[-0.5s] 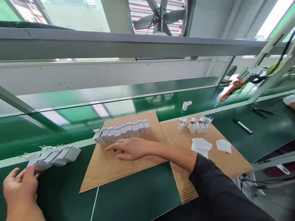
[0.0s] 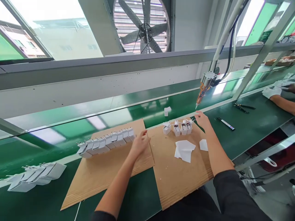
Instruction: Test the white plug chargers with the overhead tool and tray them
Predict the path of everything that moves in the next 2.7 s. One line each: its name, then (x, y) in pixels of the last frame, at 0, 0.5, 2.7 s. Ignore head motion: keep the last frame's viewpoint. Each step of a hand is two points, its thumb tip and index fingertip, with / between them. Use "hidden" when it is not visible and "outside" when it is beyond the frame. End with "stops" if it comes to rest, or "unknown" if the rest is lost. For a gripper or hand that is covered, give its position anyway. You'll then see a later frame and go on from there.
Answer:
white plug charger: (167, 112) (167, 112) (169, 124)
left hand: (150, 138)/(147, 131) (172, 135)/(167, 128) (170, 133)/(168, 125)
right hand: (194, 115)/(192, 114) (188, 134)/(184, 125) (182, 127)/(183, 120)

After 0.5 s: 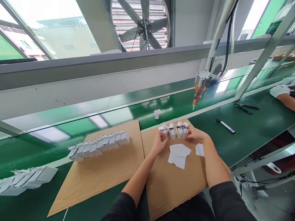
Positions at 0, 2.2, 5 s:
white plug charger: (157, 114) (163, 127) (162, 132)
left hand: (168, 138)/(163, 130) (166, 136)/(164, 127) (153, 144)/(155, 141)
right hand: (185, 138)/(181, 128) (179, 129)/(181, 121) (164, 142)/(164, 142)

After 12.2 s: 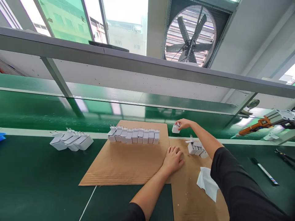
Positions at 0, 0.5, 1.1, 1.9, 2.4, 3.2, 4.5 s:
white plug charger: (176, 128) (178, 148) (186, 150) (183, 150) (182, 151) (182, 152) (170, 144)
left hand: (184, 161)/(183, 154) (177, 152)/(174, 140) (182, 156)/(180, 147) (182, 157)/(181, 148) (182, 157)/(181, 148) (181, 156)/(178, 151) (196, 153)/(190, 143)
right hand: (177, 128)/(177, 126) (181, 151)/(173, 145) (186, 151)/(185, 150) (182, 149)/(181, 150) (182, 150)/(182, 150) (195, 139)/(194, 137) (209, 143)/(205, 136)

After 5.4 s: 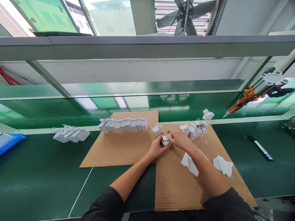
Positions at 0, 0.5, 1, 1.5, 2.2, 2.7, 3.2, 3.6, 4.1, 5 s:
white plug charger: (166, 140) (165, 141) (165, 140) (164, 141) (163, 138) (160, 136) (163, 137) stops
white plug charger: (208, 115) (208, 115) (208, 115) (208, 115) (208, 115) (164, 118) (175, 147) (175, 149) (173, 148) (171, 145)
left hand: (170, 145)/(168, 138) (169, 145)/(168, 138) (168, 144)/(167, 138) (168, 144)/(166, 139) (163, 142)/(162, 135) (161, 140)/(159, 131) (167, 147)/(168, 144) (182, 153)/(175, 146) (176, 153)/(177, 144) (172, 149)/(172, 138)
right hand: (168, 136)/(168, 134) (167, 138)/(167, 137) (168, 138)/(168, 137) (167, 138)/(167, 134) (178, 117)/(179, 112) (172, 123)/(174, 120) (175, 148)/(184, 149) (175, 137)/(178, 139) (176, 142)/(176, 140) (189, 131)/(189, 126)

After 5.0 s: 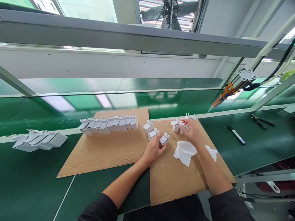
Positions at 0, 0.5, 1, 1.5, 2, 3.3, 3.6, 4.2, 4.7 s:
white plug charger: (176, 126) (175, 125) (172, 142) (170, 146) (170, 147) (130, 145) stops
white plug charger: (182, 128) (182, 128) (182, 128) (182, 128) (182, 128) (181, 128) (165, 154) (159, 161) (158, 161)
left hand: (164, 144)/(164, 134) (161, 145)/(163, 133) (172, 153)/(169, 149) (171, 152)/(168, 150) (171, 152)/(169, 151) (130, 149)/(124, 139) (157, 168)/(155, 155) (161, 166)/(160, 154) (160, 167)/(157, 156)
right hand: (180, 125)/(179, 121) (178, 129)/(173, 119) (171, 145)/(173, 133) (173, 145)/(174, 144) (174, 145)/(172, 145) (182, 132)/(173, 119) (168, 158)/(160, 137) (159, 155)/(155, 152) (158, 156)/(154, 155)

